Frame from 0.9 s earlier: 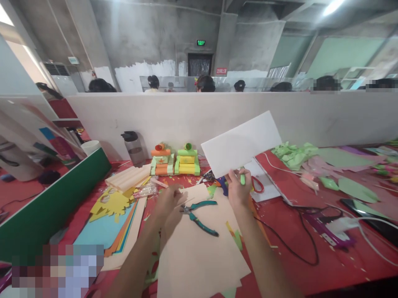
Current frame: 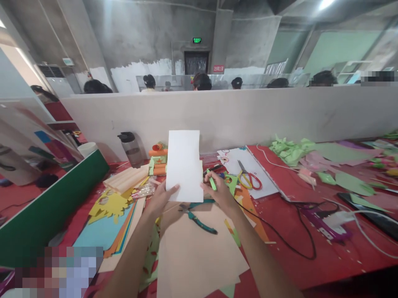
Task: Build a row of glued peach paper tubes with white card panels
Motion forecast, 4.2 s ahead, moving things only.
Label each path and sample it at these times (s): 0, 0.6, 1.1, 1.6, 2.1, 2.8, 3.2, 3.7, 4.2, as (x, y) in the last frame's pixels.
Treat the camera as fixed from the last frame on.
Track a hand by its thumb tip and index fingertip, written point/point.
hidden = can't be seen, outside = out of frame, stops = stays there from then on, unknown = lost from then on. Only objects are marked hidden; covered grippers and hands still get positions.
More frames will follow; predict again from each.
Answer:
light green pen: (211, 182) (206, 201) (204, 204) (204, 200) (205, 201) (205, 196) (206, 196) (205, 195) (205, 185)
right hand: (202, 182)/(207, 182) (201, 203)/(201, 203) (200, 205)/(200, 205) (200, 202)/(200, 203) (200, 200)/(200, 201) (201, 195)/(201, 196) (200, 194)/(201, 195) (201, 193)/(201, 194) (203, 186)/(201, 185)

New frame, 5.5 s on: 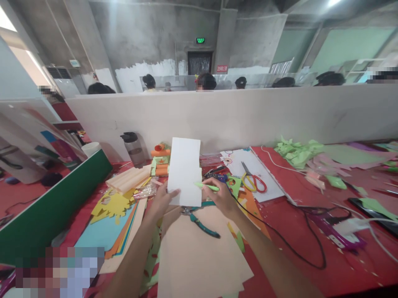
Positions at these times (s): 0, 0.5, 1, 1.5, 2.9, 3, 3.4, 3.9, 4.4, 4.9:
light green pen: (207, 186) (208, 182) (208, 182) (209, 177) (206, 189) (206, 189) (207, 184) (206, 184) (206, 179) (206, 176)
right hand: (205, 187)/(202, 186) (206, 184)/(203, 181) (206, 184)/(204, 181) (206, 177)/(203, 176) (207, 190)/(199, 188) (208, 191)/(199, 189) (207, 187)/(199, 185) (207, 185)/(198, 182) (207, 181)/(199, 178) (207, 177)/(200, 175)

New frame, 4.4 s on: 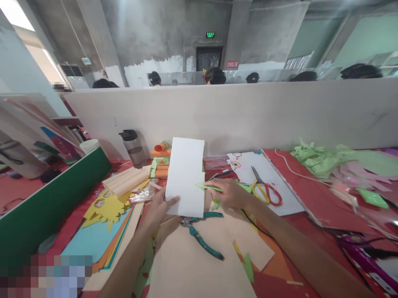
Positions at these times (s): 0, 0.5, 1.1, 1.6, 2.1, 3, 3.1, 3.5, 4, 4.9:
white card sheet: (186, 177) (186, 177) (186, 177) (186, 177) (186, 177) (185, 177) (186, 177) (195, 181) (192, 179) (195, 192)
light green pen: (210, 187) (209, 183) (209, 189) (210, 179) (209, 177) (210, 180) (210, 178) (239, 150) (232, 160) (213, 204)
left hand: (179, 196)/(178, 187) (179, 197)/(178, 187) (179, 197)/(178, 188) (179, 197)/(178, 187) (180, 197)/(178, 188) (180, 196)/(179, 188) (180, 196)/(179, 188) (180, 199)/(179, 185) (163, 184)/(162, 181) (170, 190)/(168, 187)
right hand: (210, 189)/(201, 185) (210, 185)/(202, 181) (210, 190)/(201, 187) (210, 180)/(203, 176) (210, 179)/(202, 175) (209, 180)/(202, 178) (210, 179)/(203, 178) (228, 160)/(224, 151) (223, 167)/(228, 164) (208, 205)/(207, 206)

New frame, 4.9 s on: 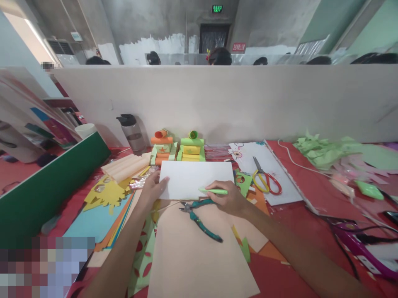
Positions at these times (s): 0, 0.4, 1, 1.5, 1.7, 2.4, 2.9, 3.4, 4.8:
white card sheet: (196, 180) (197, 180) (198, 180) (198, 180) (198, 180) (198, 180) (197, 181) (196, 181) (135, 173)
light green pen: (214, 191) (214, 193) (213, 195) (214, 193) (210, 193) (209, 196) (209, 194) (208, 194) (207, 178)
left hand: (171, 177)/(169, 174) (171, 177)/(169, 175) (171, 178)/(169, 175) (172, 178)/(169, 174) (172, 177)/(169, 175) (172, 177)/(169, 175) (171, 177)/(169, 175) (170, 177)/(168, 175) (154, 173)/(147, 159)
right hand: (209, 192)/(208, 193) (210, 193)/(211, 195) (210, 196)/(211, 198) (210, 196)/(211, 198) (207, 194)/(208, 196) (206, 197)/(207, 199) (206, 197)/(207, 199) (205, 195)/(205, 196) (217, 195)/(213, 198)

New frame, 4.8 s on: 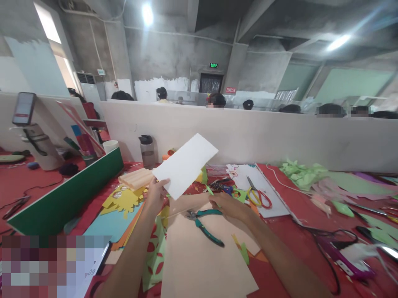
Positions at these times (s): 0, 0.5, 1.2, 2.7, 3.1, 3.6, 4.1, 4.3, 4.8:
white card sheet: (185, 165) (192, 178) (208, 204) (208, 204) (208, 204) (208, 204) (206, 202) (206, 202) (191, 157)
light green pen: (210, 190) (215, 198) (212, 188) (214, 193) (211, 196) hidden hidden hidden hidden
left hand: (171, 180)/(165, 170) (174, 183)/(168, 177) (183, 195)/(180, 192) (192, 192)/(194, 189) (197, 194)/(197, 191) (198, 198)/(206, 195) (194, 188)/(197, 188) (194, 195)/(194, 190) (173, 164)/(174, 160)
right hand: (219, 206)/(216, 208) (228, 215)/(227, 218) (202, 195)/(207, 197) (213, 192)/(211, 194) (212, 196)/(210, 197) (204, 198)/(199, 199) (217, 187)/(216, 194) (219, 186)/(217, 193) (223, 184)/(217, 184)

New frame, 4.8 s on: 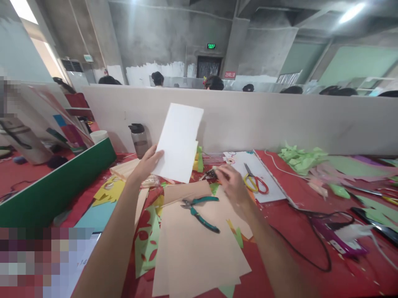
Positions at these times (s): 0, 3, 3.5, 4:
white card sheet: (180, 142) hidden (171, 140) (171, 140)
red and yellow handled scissors: (253, 180) hidden (209, 182) (209, 183)

